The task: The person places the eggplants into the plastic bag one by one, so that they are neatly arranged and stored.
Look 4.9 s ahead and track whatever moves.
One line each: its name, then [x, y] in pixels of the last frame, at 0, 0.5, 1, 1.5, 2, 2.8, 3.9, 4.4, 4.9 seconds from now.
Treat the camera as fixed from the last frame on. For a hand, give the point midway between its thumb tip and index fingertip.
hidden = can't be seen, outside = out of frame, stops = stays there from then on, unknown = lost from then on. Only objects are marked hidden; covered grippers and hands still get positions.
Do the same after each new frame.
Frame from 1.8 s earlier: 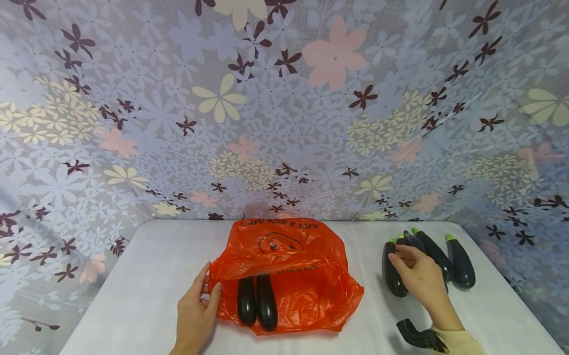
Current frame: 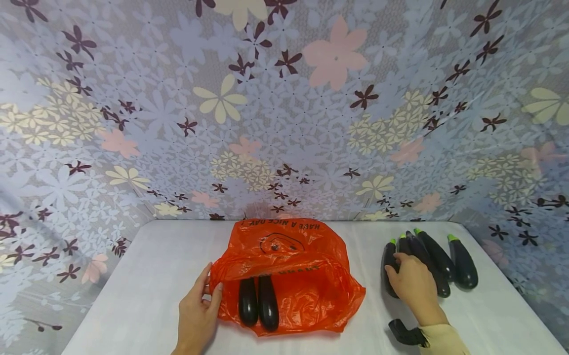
dark eggplant with green stem: [389, 269] [388, 268] [385, 269] [385, 269] [387, 269] [383, 265] [379, 262] [374, 264] [368, 271]
right hand: [398, 261] [395, 263] [394, 265] [394, 264] [394, 262] [392, 257] [392, 254] [387, 255] [380, 260]

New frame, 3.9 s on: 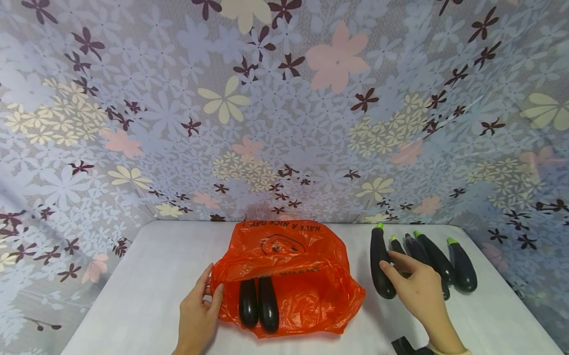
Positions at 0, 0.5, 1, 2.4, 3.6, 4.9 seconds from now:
dark eggplant with green stem: [380, 263] [375, 265] [368, 272] [339, 299] [318, 319] [306, 317]
right hand: [392, 255] [387, 257] [380, 261] [349, 291] [331, 314] [314, 309]

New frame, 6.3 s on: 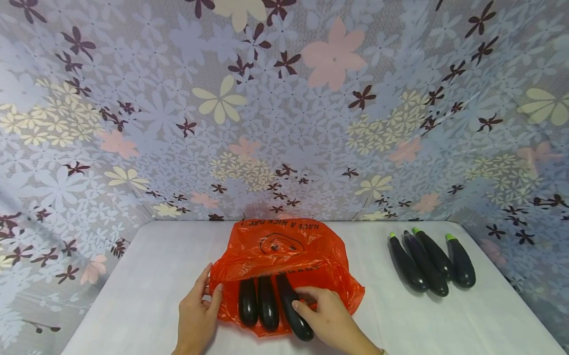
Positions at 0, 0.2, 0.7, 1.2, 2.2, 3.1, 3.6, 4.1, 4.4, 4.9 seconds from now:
right hand: [298, 295] [297, 294] [295, 290] [294, 289] [297, 296] [316, 296] [338, 284] [358, 267] [370, 260] [386, 252]

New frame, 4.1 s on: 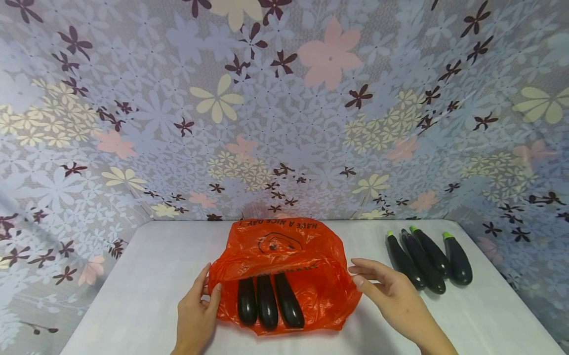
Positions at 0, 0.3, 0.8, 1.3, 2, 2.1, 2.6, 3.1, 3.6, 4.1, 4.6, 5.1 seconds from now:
right hand: [356, 266] [368, 258] [384, 250] [400, 247] [416, 247] [416, 248] [415, 251] [414, 255] [414, 256] [411, 255] stops

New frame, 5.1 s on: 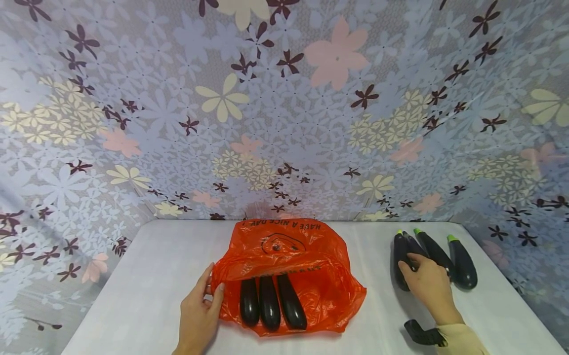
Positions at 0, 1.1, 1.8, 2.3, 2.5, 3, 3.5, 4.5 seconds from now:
dark eggplant with green stem: [401, 261] [400, 259] [396, 258] [391, 261] [389, 261] [383, 266] [373, 274] [350, 305]
right hand: [412, 258] [412, 252] [409, 253] [405, 254] [403, 255] [395, 259] [384, 268] [361, 301]

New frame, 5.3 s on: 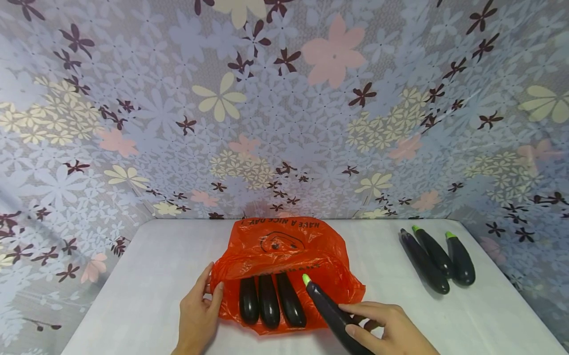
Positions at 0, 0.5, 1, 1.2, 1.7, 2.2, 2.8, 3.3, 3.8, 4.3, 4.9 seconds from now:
dark eggplant with green stem: [335, 319] [331, 317] [324, 313] [320, 311] [315, 308] [311, 302] [309, 298] stops
right hand: [347, 317] [340, 312] [333, 307] [330, 307] [322, 305] [318, 299] [315, 291] [314, 292] [312, 291] [311, 294] [317, 297]

